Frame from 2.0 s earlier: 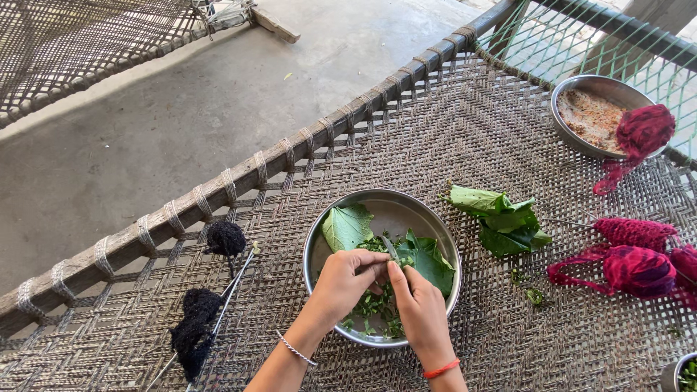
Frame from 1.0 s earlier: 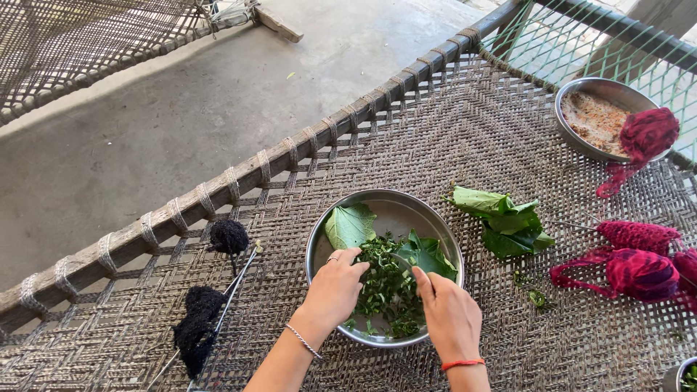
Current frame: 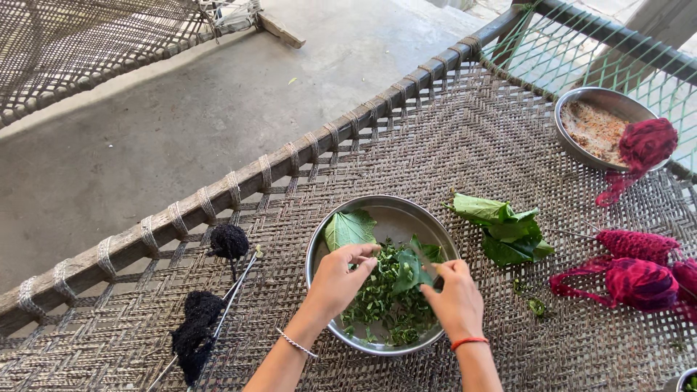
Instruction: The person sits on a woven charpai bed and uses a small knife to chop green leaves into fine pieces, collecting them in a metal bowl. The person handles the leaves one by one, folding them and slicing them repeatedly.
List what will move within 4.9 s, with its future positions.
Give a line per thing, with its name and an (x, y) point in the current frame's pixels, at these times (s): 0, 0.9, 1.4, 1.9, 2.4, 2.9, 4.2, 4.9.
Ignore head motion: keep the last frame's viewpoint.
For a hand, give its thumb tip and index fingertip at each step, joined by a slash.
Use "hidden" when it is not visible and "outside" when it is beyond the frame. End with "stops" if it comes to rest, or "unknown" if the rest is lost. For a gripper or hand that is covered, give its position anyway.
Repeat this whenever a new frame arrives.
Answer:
small knife with black handle: (428, 267) (444, 250) (386, 280) (419, 277) (419, 264) (406, 289) (387, 287) (391, 286)
green leaf: (409, 271) (391, 260) (377, 241) (373, 238) (399, 270) (367, 250) (362, 258) (364, 259)
left hand: (374, 262)/(378, 246) (382, 252)/(386, 236) (379, 250)/(392, 249) (365, 259)/(369, 259) (381, 281)/(388, 270) (354, 254)/(355, 244) (363, 266)/(366, 256) (365, 263)/(364, 253)
right hand: (423, 287)/(433, 268) (418, 262)/(422, 257) (382, 283)/(385, 273) (418, 267)/(406, 256) (422, 262)/(414, 284) (403, 270)/(403, 301) (388, 273)/(390, 307) (391, 271)/(392, 306)

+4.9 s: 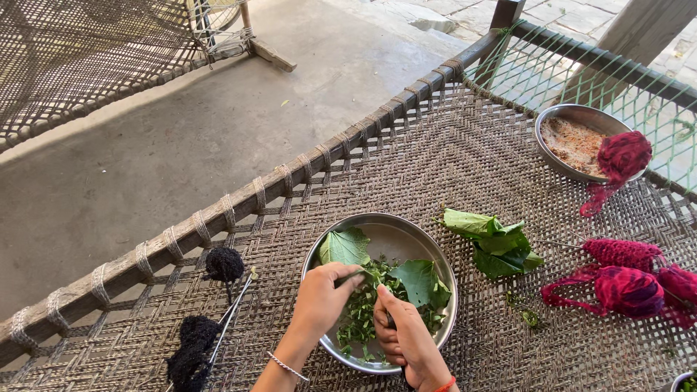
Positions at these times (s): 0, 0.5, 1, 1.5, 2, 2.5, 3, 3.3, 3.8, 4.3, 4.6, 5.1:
small knife with black handle: (384, 302) (384, 291) (385, 283) (389, 286) (389, 290) (390, 291) (403, 282) (394, 281) (402, 282) (393, 288) (389, 293) (394, 275)
green leaf: (357, 275) (365, 284) (359, 271) (372, 285) (362, 274) (373, 279) (383, 282) (384, 287) (383, 282) (375, 282) (363, 273) (379, 281)
left hand: (358, 280)/(357, 270) (369, 290)/(373, 276) (356, 275)/(364, 266) (375, 293)/(381, 277) (365, 278)/(372, 270) (371, 280)/(378, 272) (378, 288)/(387, 280) (381, 293)/(388, 287) (381, 287)/(389, 283) (379, 287)/(383, 277) (369, 274)/(373, 266) (386, 285)/(392, 283)
right hand: (384, 286)/(386, 321) (385, 285)/(389, 314) (385, 288)/(386, 316) (391, 285)/(395, 315) (390, 290)/(393, 321) (395, 288)/(377, 300) (389, 293)/(388, 299) (389, 293)/(379, 290) (398, 290)/(387, 300) (392, 290)/(391, 316) (389, 291)/(395, 322) (396, 285)/(382, 296)

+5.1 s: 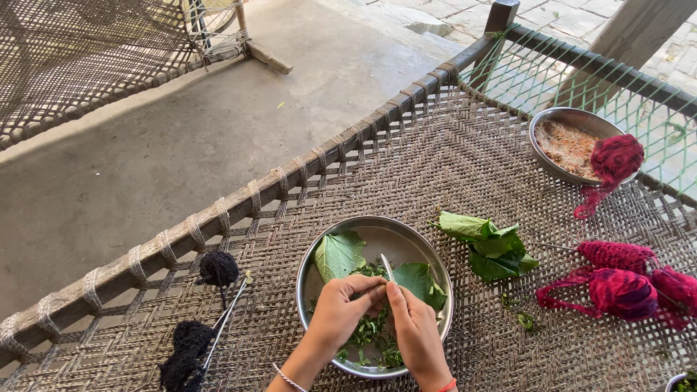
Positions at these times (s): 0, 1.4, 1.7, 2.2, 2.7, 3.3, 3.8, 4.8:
left hand: (385, 289)/(390, 287) (382, 287)/(388, 283) (378, 291)/(381, 279) (381, 290)/(387, 279) (378, 290)/(382, 282) (375, 290)/(380, 281) (374, 290)/(378, 278) (377, 294)/(383, 284)
right hand: (395, 288)/(380, 299) (392, 291)/(385, 301) (391, 289)/(387, 314) (389, 291)/(382, 303) (389, 290)/(380, 304) (386, 291)/(381, 305) (389, 288)/(398, 321) (389, 289)/(380, 305)

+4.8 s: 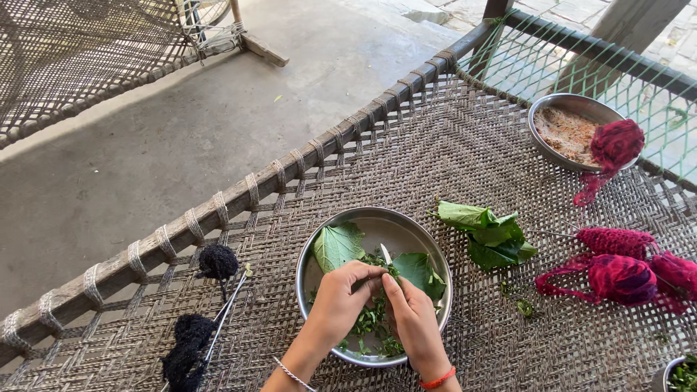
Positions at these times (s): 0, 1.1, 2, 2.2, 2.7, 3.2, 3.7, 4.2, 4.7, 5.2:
small knife with black handle: (390, 265) (383, 272) (393, 269) (390, 269) (389, 284) (391, 275) (388, 270) (392, 267) (380, 281) (383, 270)
green leaf: (384, 272) (374, 271) (392, 274) (392, 276) (380, 280) (386, 279) (387, 277) (392, 276) (371, 269) (382, 277)
left hand: (378, 284)/(384, 274) (370, 272)/(376, 262) (382, 281)/(390, 271) (380, 280)/(385, 276) (376, 277)/(384, 274) (376, 278)/(381, 275) (380, 280)/(382, 276) (381, 281)/(383, 276) (371, 275)/(365, 261) (370, 284)/(370, 273)
right hand: (390, 280)/(381, 295) (387, 283)/(377, 304) (388, 282)/(384, 294) (391, 282)/(389, 301) (391, 286)/(390, 316) (390, 287)/(378, 298) (391, 285)/(375, 293) (393, 285)/(385, 298) (387, 285)/(384, 313) (382, 282)/(376, 296)

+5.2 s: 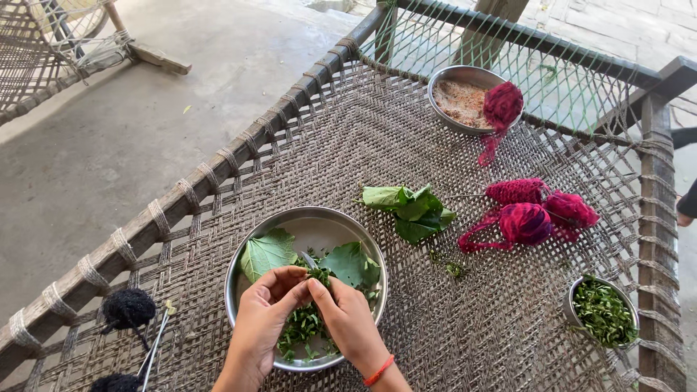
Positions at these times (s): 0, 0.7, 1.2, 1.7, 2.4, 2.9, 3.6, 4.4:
small knife with black handle: (315, 269) (321, 271) (340, 272) (319, 266) (321, 259) (326, 261) (315, 262) (305, 256)
green leaf: (317, 275) (294, 269) (275, 258) (311, 271) (284, 249) (245, 247) (296, 260) (295, 256)
left hand: (305, 286)/(304, 274) (290, 277)/(288, 268) (270, 265)/(268, 257) (301, 275)/(306, 270) (280, 256)/(283, 246) (242, 254)/(240, 246) (293, 267)/(284, 256) (290, 263)/(284, 249)
right hand: (314, 282)/(313, 296) (317, 288)/(334, 298) (347, 280)/(350, 279) (317, 277)/(317, 293) (319, 254)/(324, 281) (317, 261)/(335, 275) (303, 265)/(313, 284) (302, 259)/(306, 282)

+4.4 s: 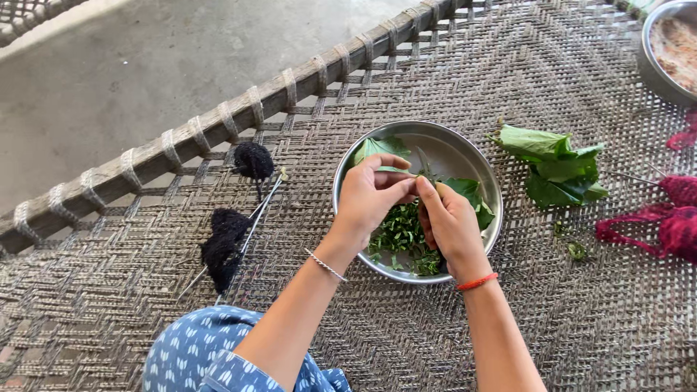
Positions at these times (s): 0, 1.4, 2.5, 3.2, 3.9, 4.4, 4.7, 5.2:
small knife with black handle: (428, 180) (485, 220) (523, 213) (446, 251) (505, 205) (512, 127) (497, 166) (514, 181)
broad green leaf with pale underside: (465, 193) (465, 193) (480, 209) (414, 166) (454, 159) (479, 148) (466, 201) (469, 199)
left hand: (410, 181)/(405, 166) (403, 236)/(407, 196) (418, 222)/(424, 200) (395, 172)/(393, 157) (431, 163)/(434, 147) (449, 162)/(450, 138) (441, 168)/(439, 164) (473, 155)/(457, 162)
right hand: (425, 181)/(420, 206) (464, 240)/(480, 224) (494, 212)/(501, 210) (418, 277)/(437, 246) (500, 215)/(501, 195) (511, 147)/(516, 122) (499, 185)/(503, 160) (523, 197)/(521, 171)

